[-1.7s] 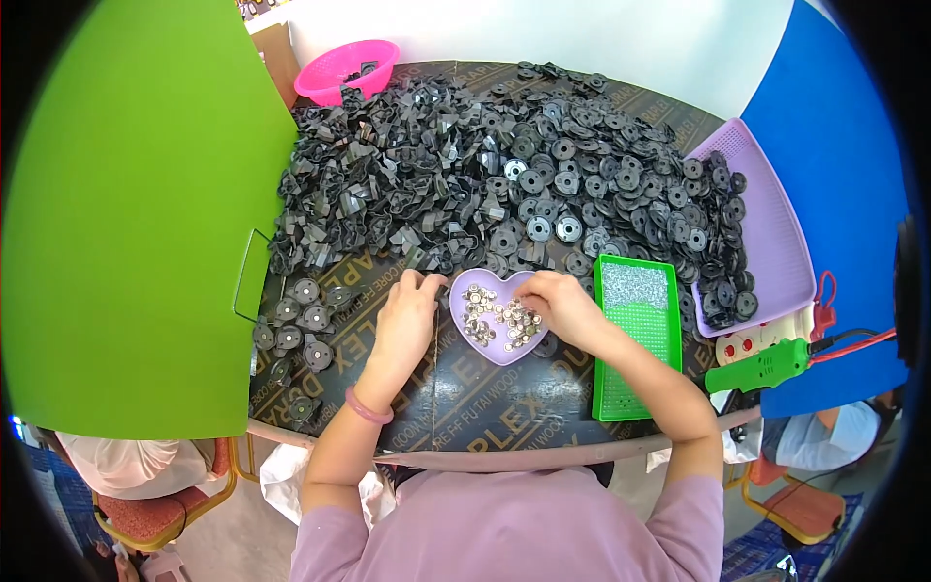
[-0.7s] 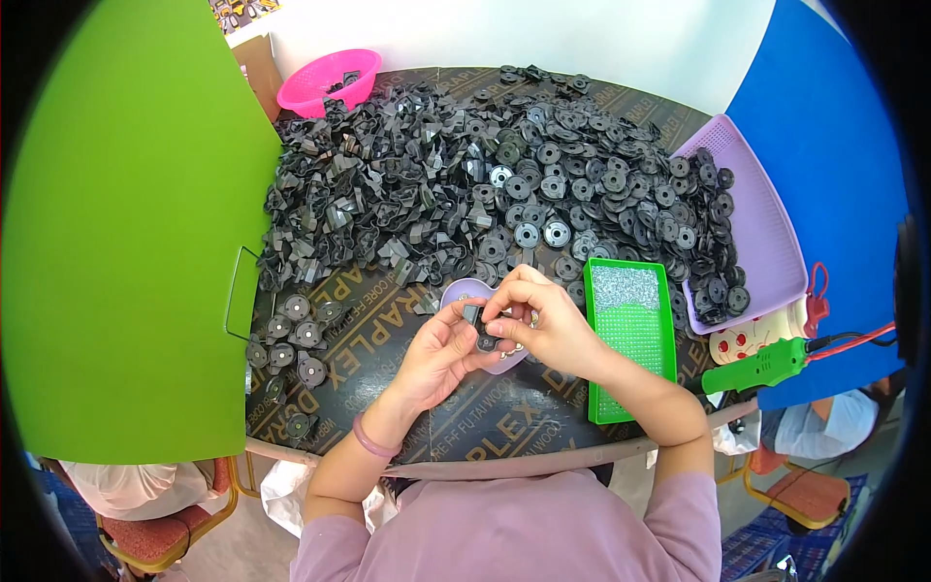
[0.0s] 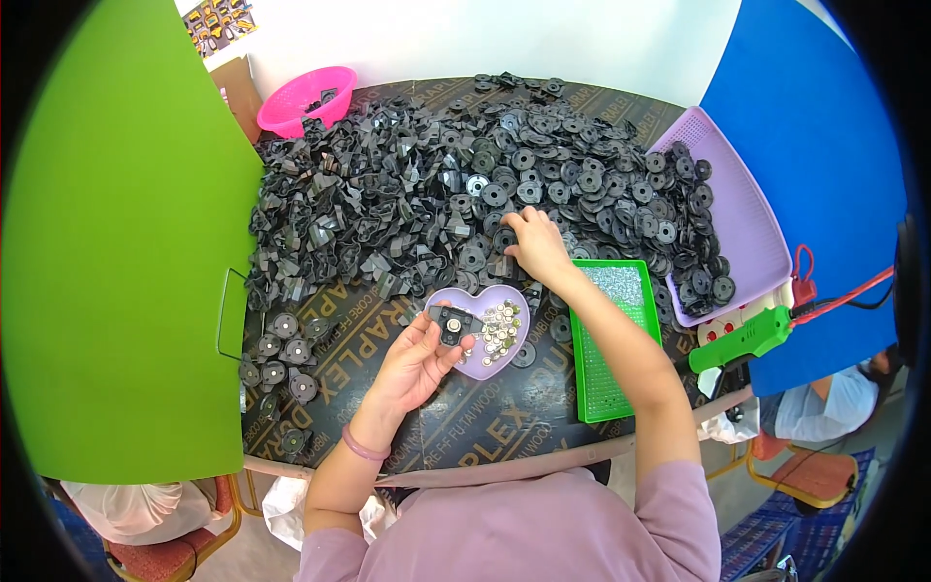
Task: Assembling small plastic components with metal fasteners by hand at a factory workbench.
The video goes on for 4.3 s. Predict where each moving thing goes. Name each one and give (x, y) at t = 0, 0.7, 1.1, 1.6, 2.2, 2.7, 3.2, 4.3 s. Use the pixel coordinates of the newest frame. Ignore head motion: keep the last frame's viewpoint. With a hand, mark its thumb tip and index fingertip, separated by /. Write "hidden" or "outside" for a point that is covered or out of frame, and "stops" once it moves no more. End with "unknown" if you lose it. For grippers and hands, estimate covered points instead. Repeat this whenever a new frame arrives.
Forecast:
black plastic housing: (454, 324) (457, 326) (451, 327) (450, 327) (383, 371) (352, 372) (323, 372) (323, 372)
black plastic disc: (505, 239) (491, 290) (463, 329) (461, 328) (383, 370) (352, 370) (322, 370) (322, 370)
black plastic housing: hidden hidden hidden hidden hidden hidden (384, 276) (451, 331)
left hand: (431, 324)/(445, 304) (435, 326)/(448, 301) (442, 336)/(445, 304) (446, 336)/(450, 307) (385, 375)/(381, 350) (325, 356)/(307, 335) (393, 288)/(383, 269) (435, 326)/(460, 311)
right hand: (512, 246)/(511, 224) (503, 291)/(496, 272) (467, 309)/(477, 313) (474, 310)/(481, 308) (508, 322)/(509, 289) (502, 325)/(498, 303) (491, 332)/(484, 326) (471, 355)/(471, 329)

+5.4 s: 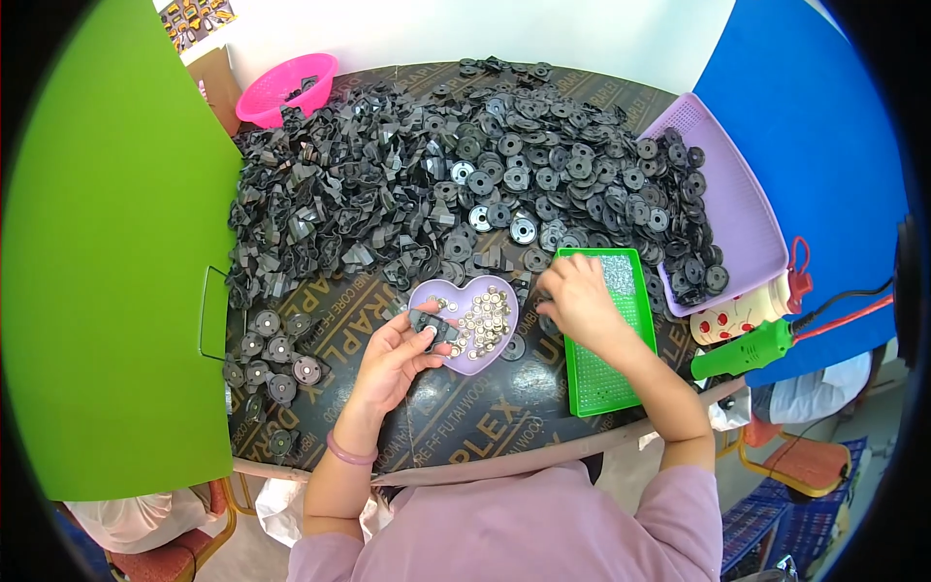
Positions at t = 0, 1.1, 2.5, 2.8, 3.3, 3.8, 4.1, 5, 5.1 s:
black plastic housing: (432, 327) (428, 333) (426, 321) (432, 324) (447, 333) (454, 339) (466, 347) (471, 354) (472, 354)
small metal fastener: (431, 330) (428, 333) (426, 321) (432, 324) (446, 333) (453, 339) hidden hidden hidden
black plastic disc: (512, 348) (512, 348) (512, 348) (515, 354) (520, 365) (517, 372) (476, 351) stops
left hand: (427, 330)/(435, 305) (407, 323)/(429, 307) (397, 313)/(422, 299) (405, 316)/(430, 301) (420, 324)/(446, 309) (429, 329)/(456, 315) (448, 342)/(471, 325) (456, 345)/(480, 328) (456, 344)/(479, 327)
right hand: (543, 309)/(544, 287) (817, 428)/(814, 424) (567, 364)/(565, 337) (542, 335)/(543, 326) (524, 366)/(510, 358) (526, 392)/(509, 353) (484, 377)/(470, 330) (493, 378)/(472, 339) (492, 375)/(471, 335)

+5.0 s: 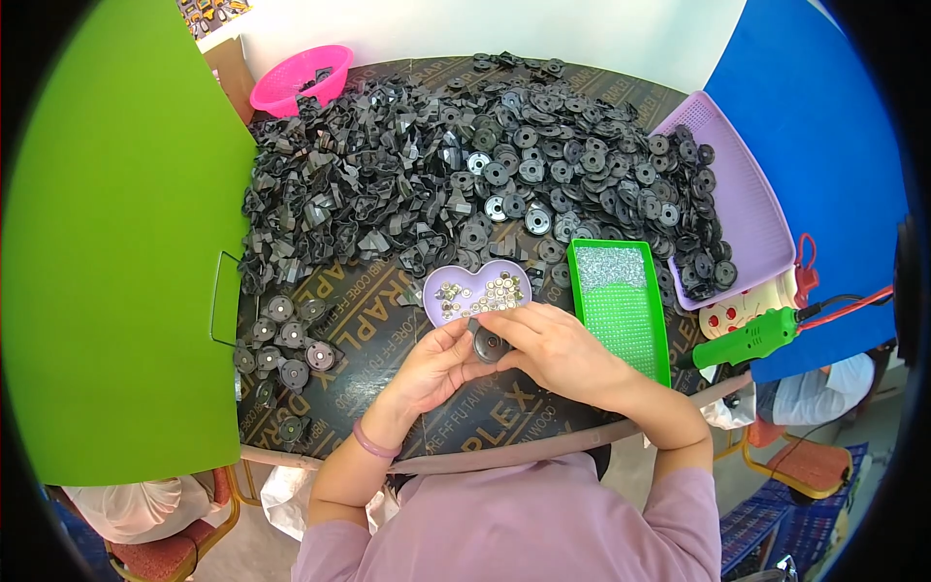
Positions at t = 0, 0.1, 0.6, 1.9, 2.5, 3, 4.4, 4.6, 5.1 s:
black plastic housing: (486, 340) (487, 340) (475, 331) (325, 278) hidden hidden hidden hidden hidden
black plastic disc: (490, 343) (491, 343) (476, 331) (326, 278) hidden hidden hidden hidden hidden
black plastic housing: hidden hidden hidden hidden (403, 291) (448, 294) (469, 308) (463, 308) (460, 319)
left hand: (471, 331)/(494, 315) (471, 330)/(494, 315) (466, 331)/(477, 308) (343, 297)/(344, 280) (410, 298)/(405, 277) (417, 282)/(443, 267) (443, 299)/(468, 289) (441, 301)/(468, 289) (437, 305)/(468, 292)
right hand: (507, 364)/(488, 324) (507, 362)/(486, 320) (491, 360)/(471, 318) (523, 254)/(511, 234) (511, 282)/(502, 272) (493, 293)/(493, 286) (486, 302)/(488, 289) (478, 315)/(473, 306) (473, 322)/(467, 312)

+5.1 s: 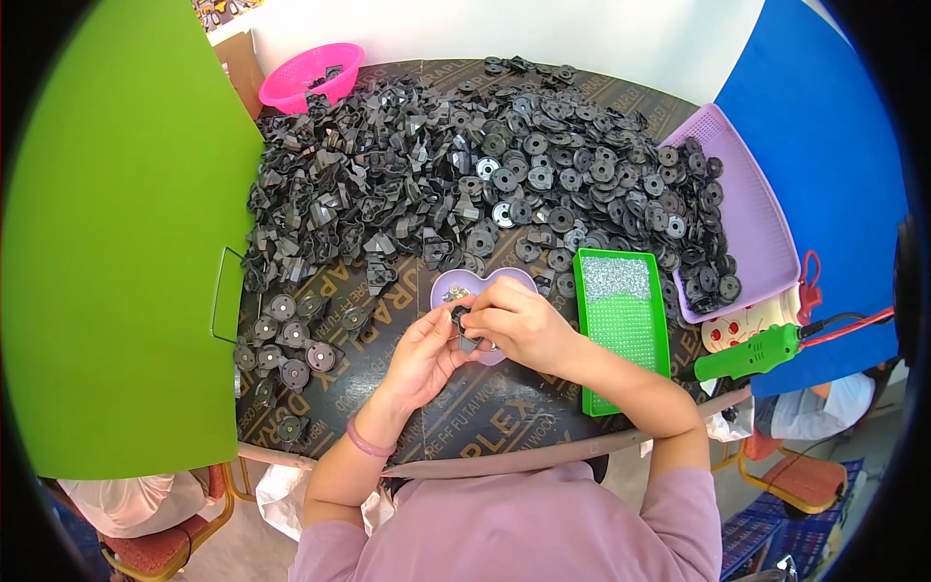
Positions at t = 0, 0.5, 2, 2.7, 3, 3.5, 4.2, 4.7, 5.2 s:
black plastic housing: (464, 326) (470, 328) (465, 313) (476, 325) (472, 322) (466, 328) (318, 353) hidden hidden
black plastic disc: hidden hidden (528, 242) (478, 316) (472, 315) (464, 321) (318, 353) hidden hidden
black plastic housing: hidden hidden hidden hidden hidden hidden hidden (376, 249) (437, 283)
left hand: (441, 311)/(473, 298) (449, 312)/(475, 300) (438, 308)/(462, 292) (447, 312)/(473, 295) (445, 311)/(469, 297) (453, 313)/(468, 293) (326, 373)/(319, 354) (386, 280)/(371, 261) (438, 276)/(432, 259)
right hand: (477, 329)/(472, 320) (486, 338)/(480, 325) (530, 256)/(530, 244) (473, 297)/(477, 292) (469, 296)/(476, 290) (466, 304)/(469, 289) (508, 306)/(497, 290) (544, 306)/(533, 281) (501, 311)/(494, 300)

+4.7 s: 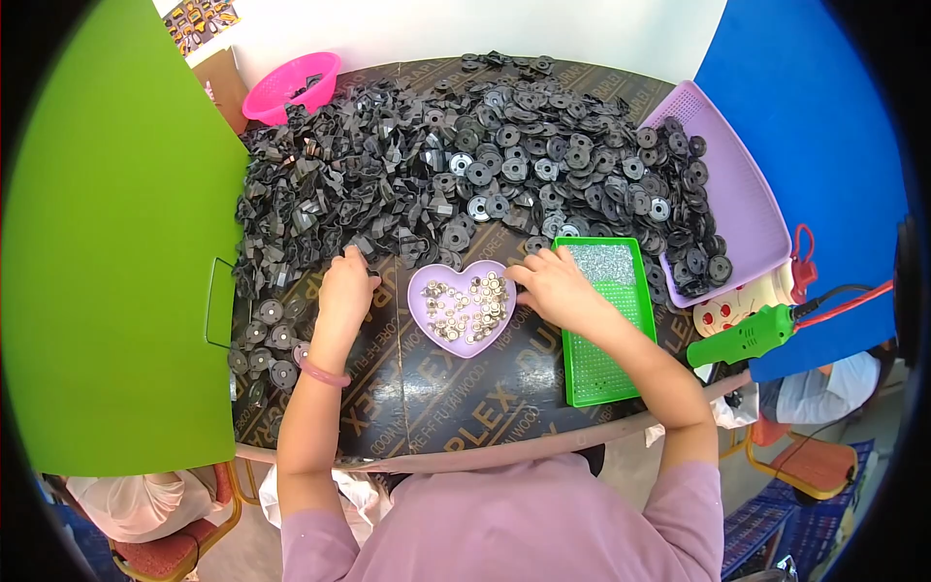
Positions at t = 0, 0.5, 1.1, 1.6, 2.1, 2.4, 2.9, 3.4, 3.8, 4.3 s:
black plastic housing: (359, 250) (411, 279) (428, 283) (434, 292) (444, 298) (444, 299) (446, 300) (441, 297) (453, 300) (467, 309)
small metal fastener: hidden hidden hidden (459, 281) (444, 298) (444, 297) (445, 297) (440, 294) (453, 297) (469, 297)
black plastic disc: hidden hidden hidden hidden hidden hidden hidden (530, 262) (519, 234) (469, 297)
left hand: (371, 280)/(355, 263) (411, 272)/(406, 256) (407, 280)/(423, 261) (411, 279)/(432, 267) (424, 291)/(442, 275) (424, 289)/(446, 277) (424, 289)/(449, 278) (418, 289)/(443, 280) (433, 295)/(454, 278) (447, 307)/(459, 280)
right hand: (527, 298)/(514, 273) (482, 304)/(474, 294) (482, 299)/(475, 289) (467, 288)/(467, 279) (470, 309)/(458, 294) (539, 252)/(533, 232) (537, 268)/(538, 237) (535, 275)/(537, 250) (529, 239)/(532, 234) (472, 284)/(482, 286)

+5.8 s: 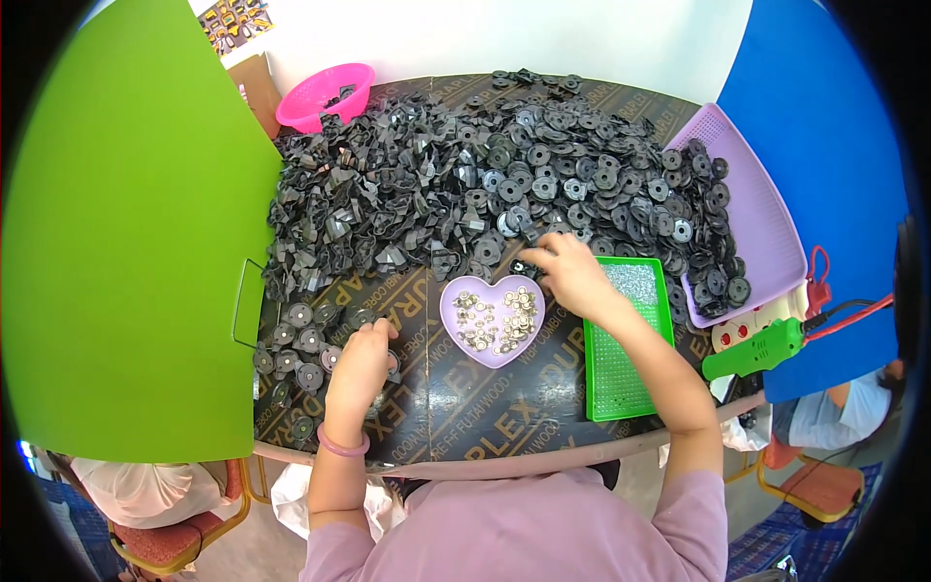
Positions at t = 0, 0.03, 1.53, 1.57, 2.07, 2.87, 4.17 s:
black plastic housing: hidden hidden (435, 306) (436, 307) (422, 299) (445, 303) (481, 327)
black plastic disc: hidden hidden (543, 255) (550, 258) hidden hidden (556, 286)
small metal fastener: hidden hidden hidden hidden hidden (501, 313) (480, 325)
left hand: (394, 364)/(393, 341) (393, 361)/(393, 338) (432, 283)/(442, 264) (426, 283)/(443, 266) (400, 282)/(423, 270) (419, 291)/(441, 279) (448, 315)/(478, 304)
right hand: (548, 281)/(530, 257) (545, 282)/(527, 260) (533, 265)/(550, 258) (538, 265)/(552, 258) (489, 312)/(481, 303) (506, 321)/(508, 306) (566, 241)/(536, 246)

